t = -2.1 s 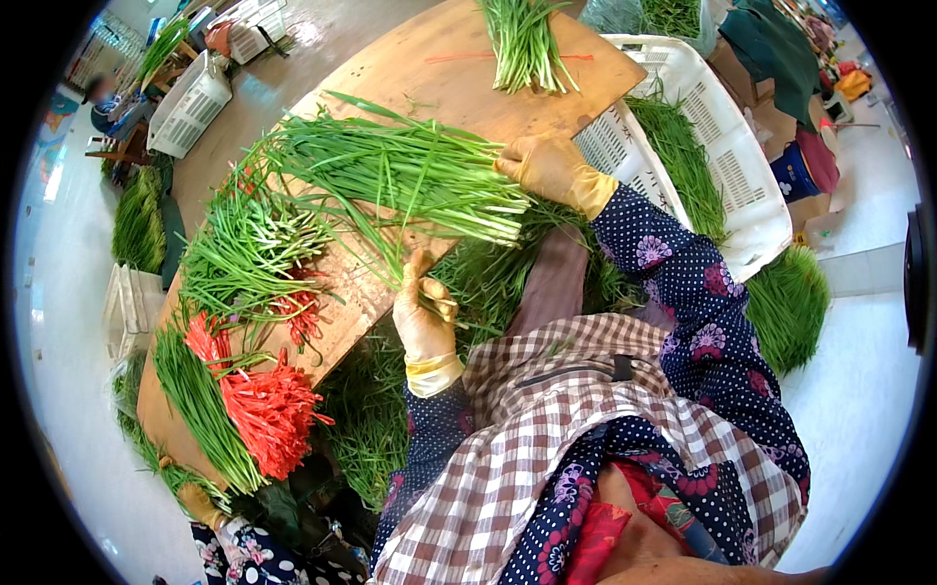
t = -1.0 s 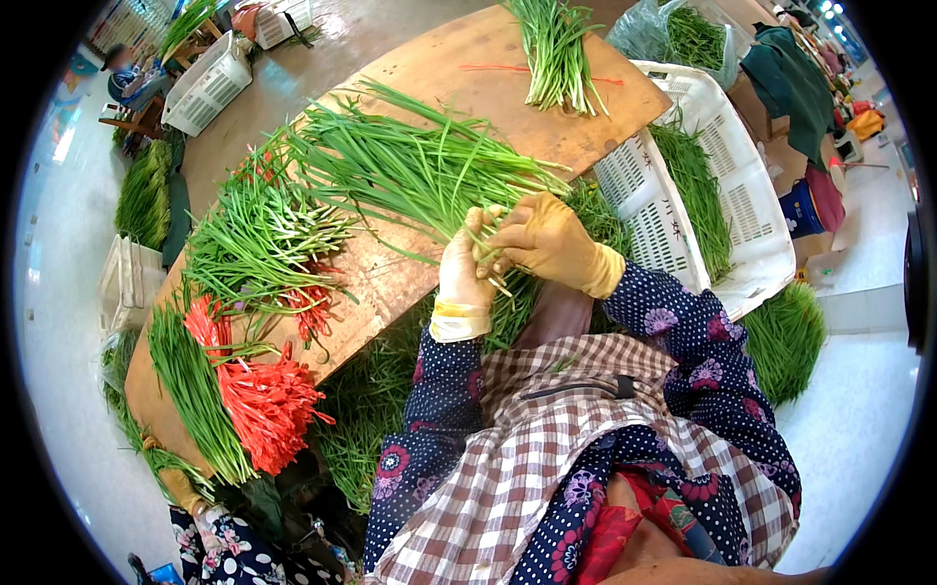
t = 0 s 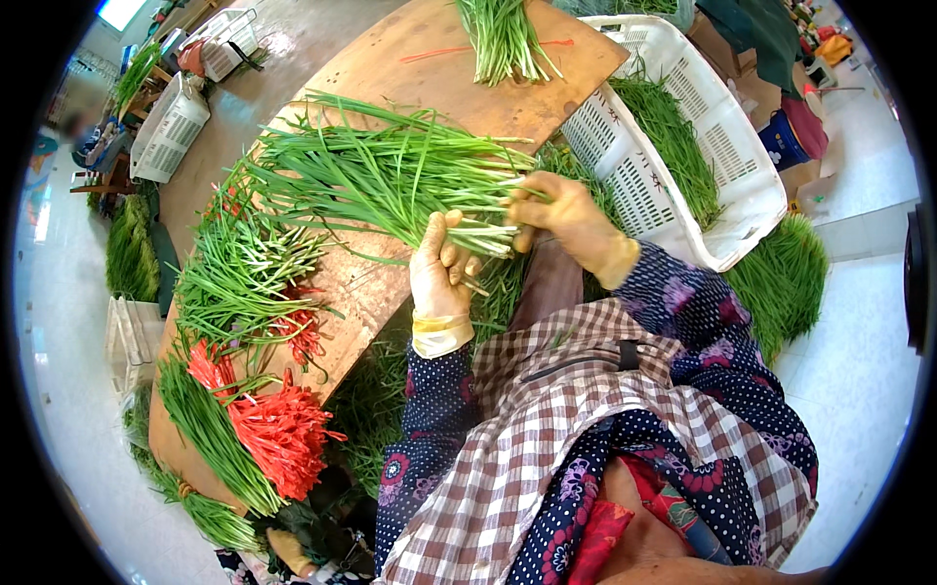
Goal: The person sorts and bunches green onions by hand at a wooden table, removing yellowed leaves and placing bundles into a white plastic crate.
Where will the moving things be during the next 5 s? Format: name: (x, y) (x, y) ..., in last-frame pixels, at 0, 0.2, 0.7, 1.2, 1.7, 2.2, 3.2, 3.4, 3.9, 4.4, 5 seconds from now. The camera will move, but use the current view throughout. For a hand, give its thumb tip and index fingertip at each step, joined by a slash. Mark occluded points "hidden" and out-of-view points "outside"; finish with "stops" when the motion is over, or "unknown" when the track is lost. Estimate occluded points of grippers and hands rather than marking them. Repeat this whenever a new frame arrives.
bunch of green onions: (384, 197) (381, 197) (381, 198) (390, 193) (372, 197) (393, 207) (383, 228) (385, 223) (383, 210) (372, 211) (381, 232)
few green onion stalks: hidden hidden hidden (448, 190) (458, 151) (154, 183) hidden hidden hidden hidden hidden
left hand: (431, 216)/(454, 218) (415, 224)/(436, 223) (416, 227)/(441, 217) (437, 215)/(456, 214) (424, 218)/(443, 210) (444, 219)/(459, 209) (429, 246)/(444, 241) (433, 236)/(451, 238) (444, 230)/(464, 239) (416, 239)/(437, 244) (436, 258)/(453, 262)
right hand: (517, 214)/(513, 203) (620, 211)/(612, 202) (505, 197)/(513, 172) (467, 221)/(473, 225) (485, 182)/(491, 207) (202, 241)/(231, 242) (461, 222)/(477, 205) (455, 228)/(460, 217) (455, 224)/(462, 232) (474, 228)/(470, 207) (467, 232)/(473, 217)

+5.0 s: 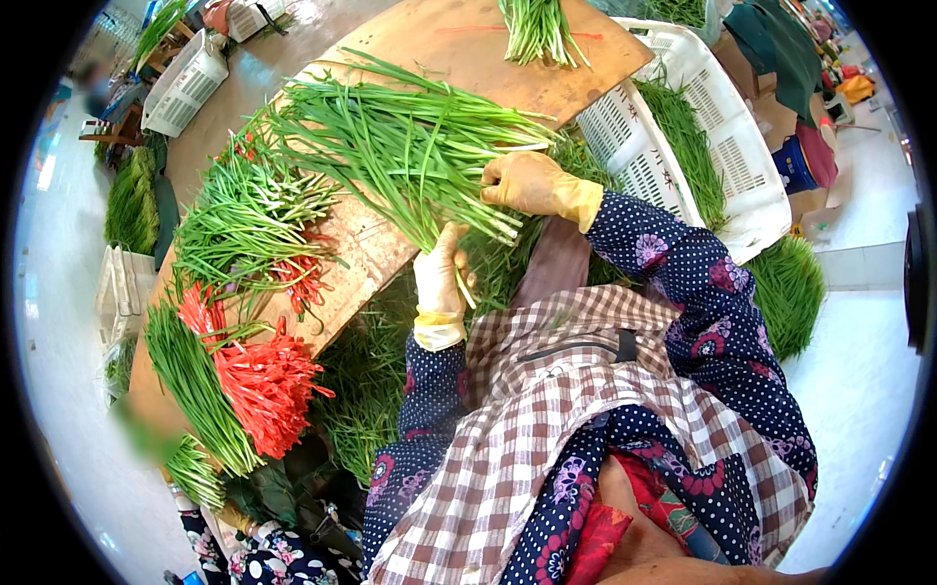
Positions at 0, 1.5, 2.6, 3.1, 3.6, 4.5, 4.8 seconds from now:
bunch of green onions: (395, 190) (393, 166) (395, 164) (395, 158) (387, 163) (381, 154) (371, 164)
handful of green onion leaves: hidden hidden (455, 188) (503, 148) (569, 153) (424, 257) (645, 128)
left hand: (448, 222)/(464, 229) (448, 209)/(463, 217) (457, 199)/(471, 201) (453, 199)/(469, 209) (456, 195)/(472, 208) (454, 189)/(465, 194) (441, 189)/(460, 203)
right hand: (483, 199)/(489, 186) (464, 209)/(464, 202) (471, 210)/(464, 206) (500, 174)/(485, 170) (556, 178)/(543, 191) (488, 221)/(483, 212) (625, 170)/(620, 169)

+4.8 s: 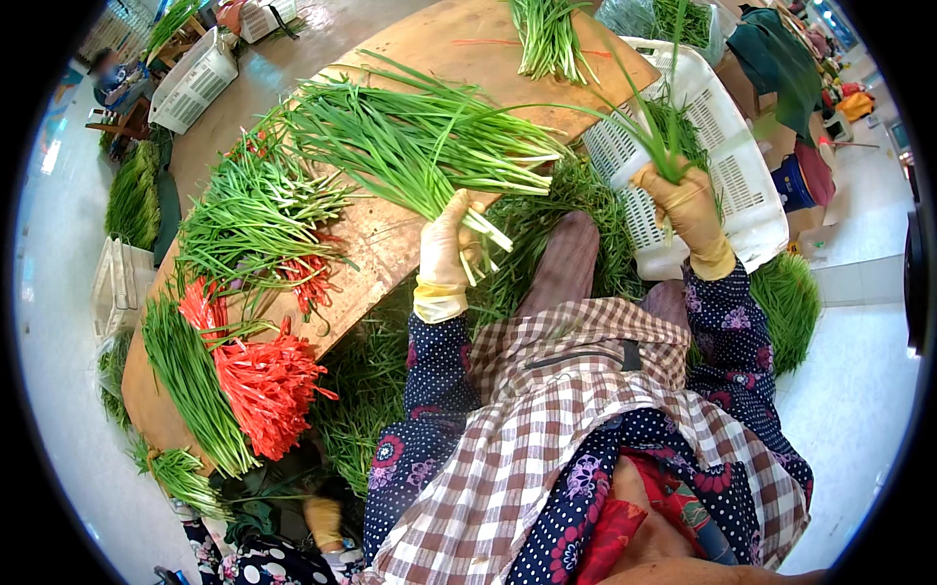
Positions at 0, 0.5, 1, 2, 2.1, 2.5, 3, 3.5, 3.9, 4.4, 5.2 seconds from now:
bunch of green onions: (392, 164) (395, 158) (390, 169) (380, 182) (381, 181) (400, 180) (415, 167) (417, 171) (414, 171) (403, 174) (405, 171)
left hand: (460, 193)/(478, 209) (453, 181)/(474, 193) (448, 189)/(466, 202) (425, 227)/(439, 238) (430, 231)/(442, 241) (478, 225)/(488, 227) (487, 190)/(493, 199) (472, 216)/(481, 211) (470, 206)/(489, 213) (460, 217)/(484, 210) (479, 201)/(487, 198)
right hand: (639, 183)/(634, 182) (481, 240)/(482, 238) (528, 256)/(520, 254) (530, 237)/(535, 231) (531, 225)/(536, 220) (544, 188)/(558, 166) (539, 222)/(544, 205) (514, 210)/(509, 194) (516, 216)/(495, 180) (508, 185)/(513, 193) (581, 193)/(581, 206)

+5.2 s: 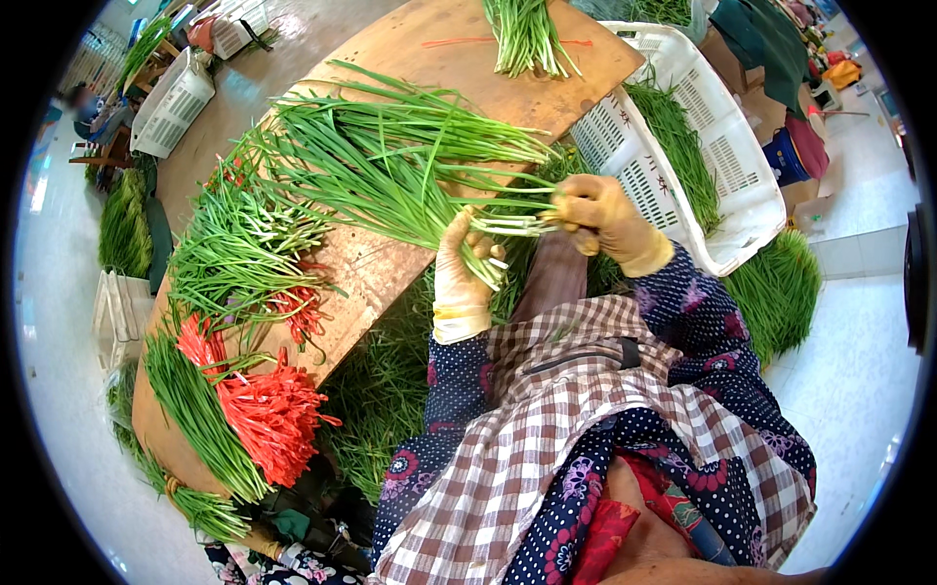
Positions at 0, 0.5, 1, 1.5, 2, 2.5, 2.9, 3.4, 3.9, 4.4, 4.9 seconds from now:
bunch of green onions: (381, 193) (381, 191) (375, 200) (378, 197) (366, 204) (379, 193) (383, 199) (389, 185) (393, 173) (373, 175) (393, 175)
left hand: (460, 216)/(467, 212) (452, 225)/(465, 215) (446, 239)/(461, 228) (431, 245)/(449, 231) (417, 251)/(437, 239) (418, 257)/(444, 230) (435, 254)/(459, 239) (480, 207)/(486, 202) (482, 197)/(498, 195) (443, 214)/(458, 191) (479, 193)/(480, 180)
right hand: (562, 206)/(563, 219) (589, 247)/(584, 236) (524, 198)/(526, 218) (616, 259)/(625, 258) (501, 242)/(494, 234) (484, 271)/(491, 265) (535, 246)/(539, 223) (557, 214)/(565, 211) (546, 212)/(543, 207) (491, 153)/(493, 144) (495, 186)/(497, 176)

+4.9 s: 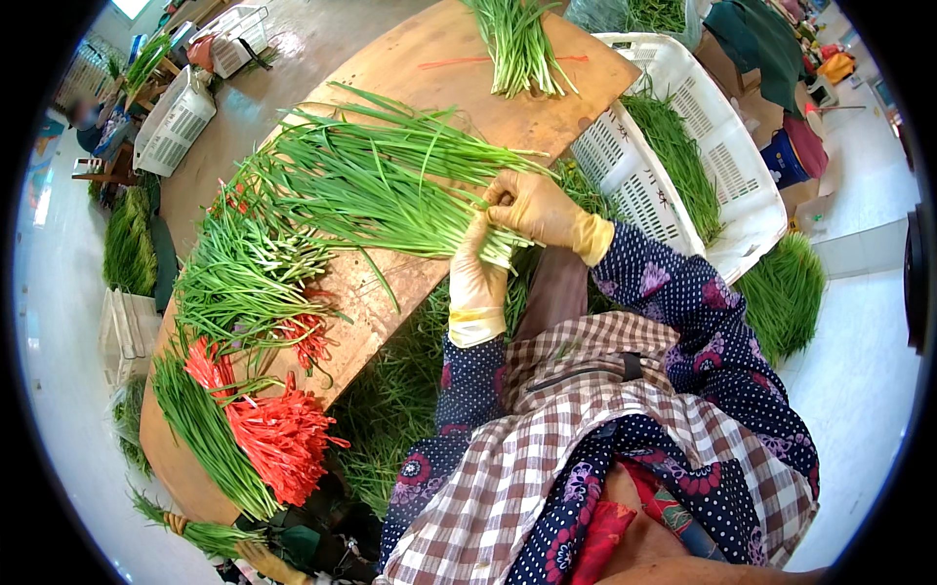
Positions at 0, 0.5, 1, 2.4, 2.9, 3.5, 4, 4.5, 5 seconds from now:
bunch of green onions: (389, 205) (372, 214) (371, 213) (380, 208) (393, 203) (411, 188) stops
left hand: (473, 220)/(475, 206) (460, 233)/(457, 222) (443, 235)/(452, 221) (462, 229)/(465, 214) (448, 232)/(475, 205) (484, 209)/(487, 201) (477, 226)/(479, 212) (478, 228)/(480, 211) (486, 230)/(482, 210)
right hand: (489, 213)/(491, 202) (607, 221)/(602, 205) (576, 244)/(570, 225) (474, 222)/(484, 225) (543, 169)/(549, 157) (531, 233)/(540, 224) (549, 204)/(550, 210) (522, 238)/(525, 228) (529, 201)/(536, 198)

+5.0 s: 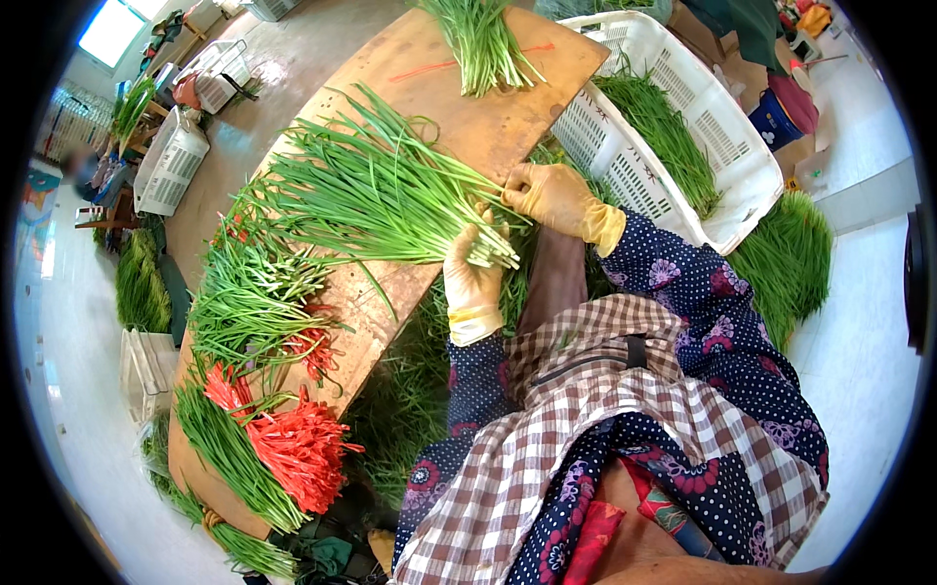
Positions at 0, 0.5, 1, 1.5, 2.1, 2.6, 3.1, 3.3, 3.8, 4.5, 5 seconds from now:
bunch of green onions: (392, 202) (383, 201) (387, 203) (383, 203) (379, 198) (380, 202) (375, 202) (373, 207) (384, 196) (379, 205) (378, 205)
left hand: (470, 228)/(466, 209) (449, 225)/(461, 206) (462, 230)/(467, 213) (456, 232)/(461, 216) (457, 225)/(462, 215) (447, 230)/(451, 219) (442, 238)/(444, 225) (450, 234)/(449, 223) (465, 226)/(465, 218) (459, 235)/(458, 224) (445, 236)/(450, 228)
right hand: (506, 195)/(514, 191) (496, 229)/(496, 226) (507, 217)/(507, 213) (556, 233)/(557, 218) (478, 240)/(473, 229) (575, 229)/(577, 204) (511, 204)/(512, 223) (503, 212)/(504, 230) (481, 243)/(499, 245) (593, 245)/(604, 250) (448, 219)/(448, 224)

